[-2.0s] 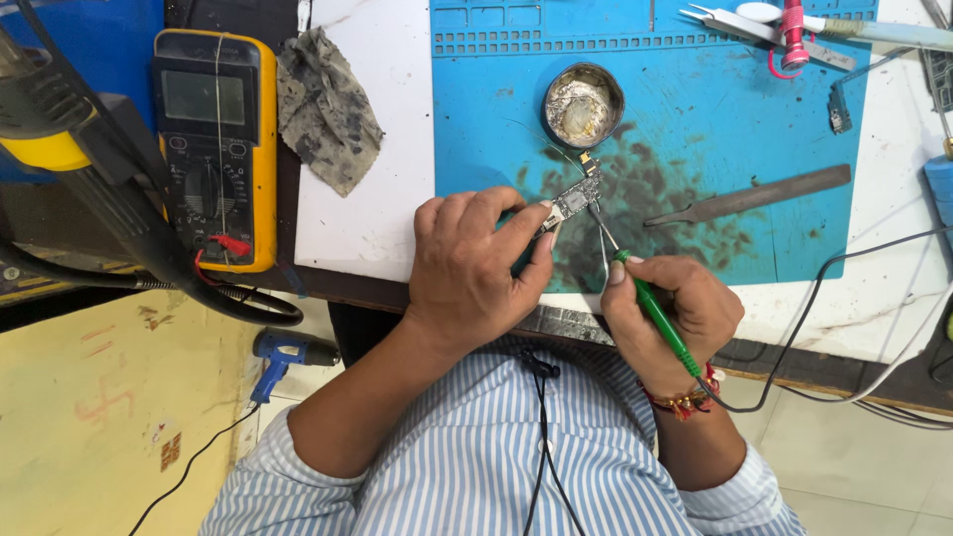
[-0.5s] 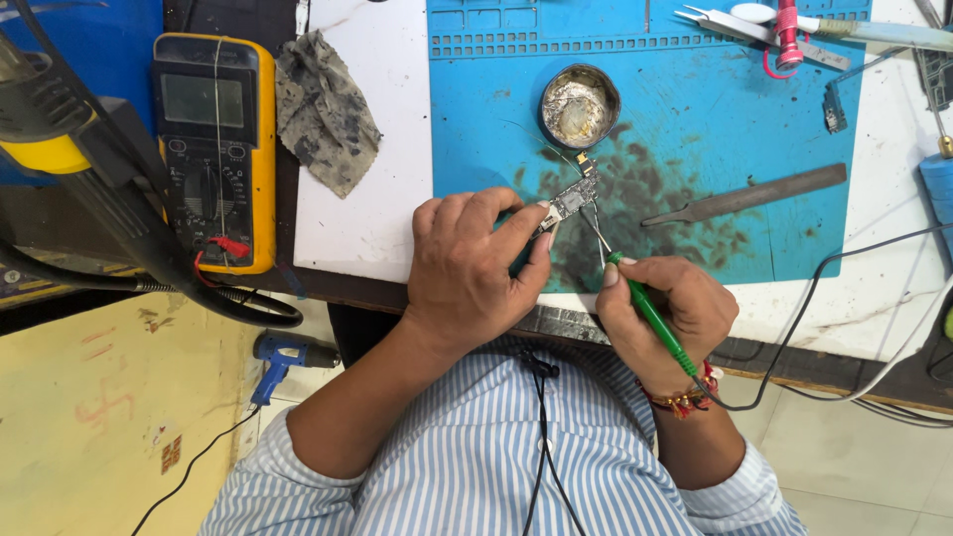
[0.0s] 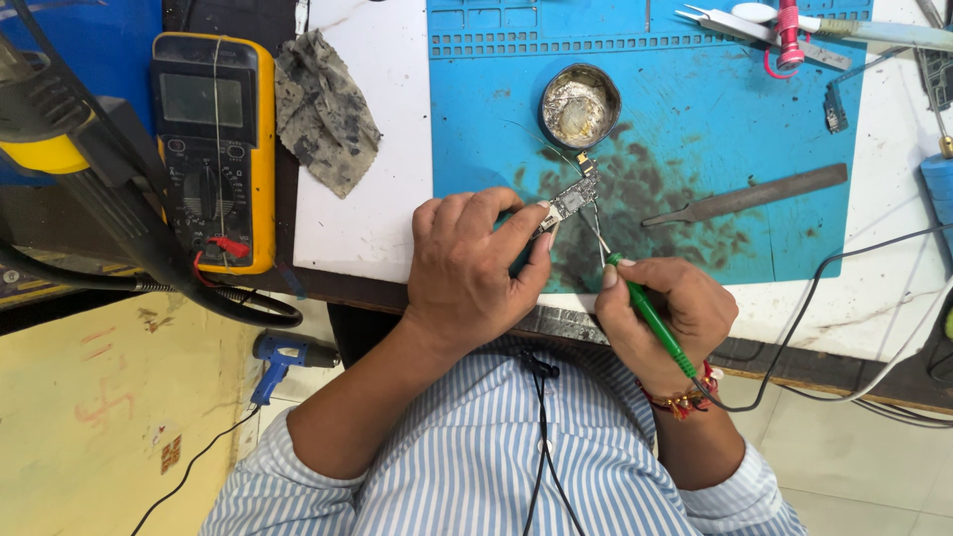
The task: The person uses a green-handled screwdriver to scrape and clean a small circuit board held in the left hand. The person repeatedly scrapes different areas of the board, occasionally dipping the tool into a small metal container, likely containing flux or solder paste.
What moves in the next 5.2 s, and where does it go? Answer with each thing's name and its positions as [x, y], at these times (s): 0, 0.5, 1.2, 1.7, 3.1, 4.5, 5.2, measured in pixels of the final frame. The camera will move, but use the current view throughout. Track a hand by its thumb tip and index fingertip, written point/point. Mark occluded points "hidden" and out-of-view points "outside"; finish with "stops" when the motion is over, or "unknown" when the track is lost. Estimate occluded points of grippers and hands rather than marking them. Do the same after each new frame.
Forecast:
green-handled soldering iron: [646, 310] [642, 316] [640, 314] [638, 316] [668, 302] [658, 302] [667, 304]
left hand: [545, 243]/[540, 206] [545, 243]/[540, 207] [544, 244]/[539, 207] [545, 244]/[540, 207] [542, 249]/[546, 210] [546, 254]/[546, 229] [548, 256]/[548, 231]
right hand: [611, 271]/[629, 271] [606, 275]/[624, 274] [604, 275]/[621, 274] [603, 275]/[621, 274] [630, 261]/[644, 252] [619, 266]/[628, 262] [625, 265]/[636, 262]

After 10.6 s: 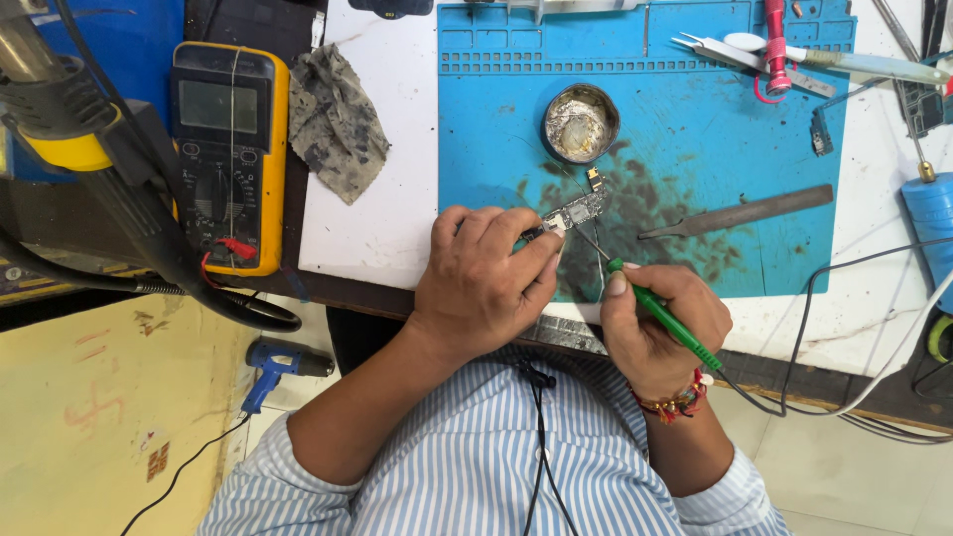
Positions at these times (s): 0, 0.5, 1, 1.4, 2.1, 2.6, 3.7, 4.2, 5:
small circuit board: [563, 217] [563, 218] [563, 219] [563, 219] [562, 219] [564, 218] [564, 218] [569, 219] [566, 237]
left hand: [552, 261]/[553, 236] [553, 260]/[552, 236] [553, 262]/[553, 237] [554, 261]/[554, 236] [554, 261]/[554, 236] [554, 260]/[554, 236] [555, 261]/[556, 236] [532, 244]/[561, 210] [529, 236]/[556, 198]
right hand: [622, 272]/[632, 270] [620, 272]/[631, 269] [620, 273]/[630, 270] [621, 273]/[631, 269] [620, 274]/[629, 271] [625, 272]/[637, 269] [629, 271]/[641, 268] [639, 267]/[658, 259] [631, 275]/[647, 272]

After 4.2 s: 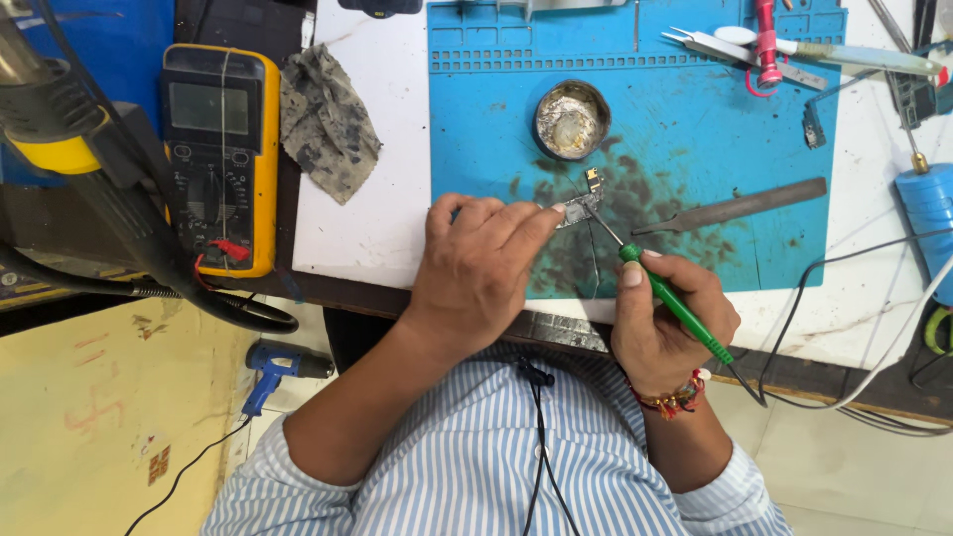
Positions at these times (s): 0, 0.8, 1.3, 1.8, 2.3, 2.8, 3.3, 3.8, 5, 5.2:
green-handled soldering iron: [670, 301] [658, 313] [652, 322] [650, 324] [649, 325] [632, 304] [630, 308] [681, 236] [663, 304] [654, 298]
left hand: [526, 241]/[555, 206] [523, 233]/[549, 195] [541, 248]/[547, 217] [543, 250]/[549, 218] [545, 249]/[548, 219] [525, 247]/[539, 210] [531, 253]/[547, 198] [544, 262]/[554, 197] stops
right hand: [634, 263]/[653, 255] [627, 271]/[642, 268] [615, 283]/[632, 287] [613, 285]/[630, 288] [614, 289]/[630, 290] [607, 253]/[606, 241] [600, 286]/[608, 250] [650, 202]/[659, 199] [624, 265]/[635, 262] [610, 260]/[623, 262]

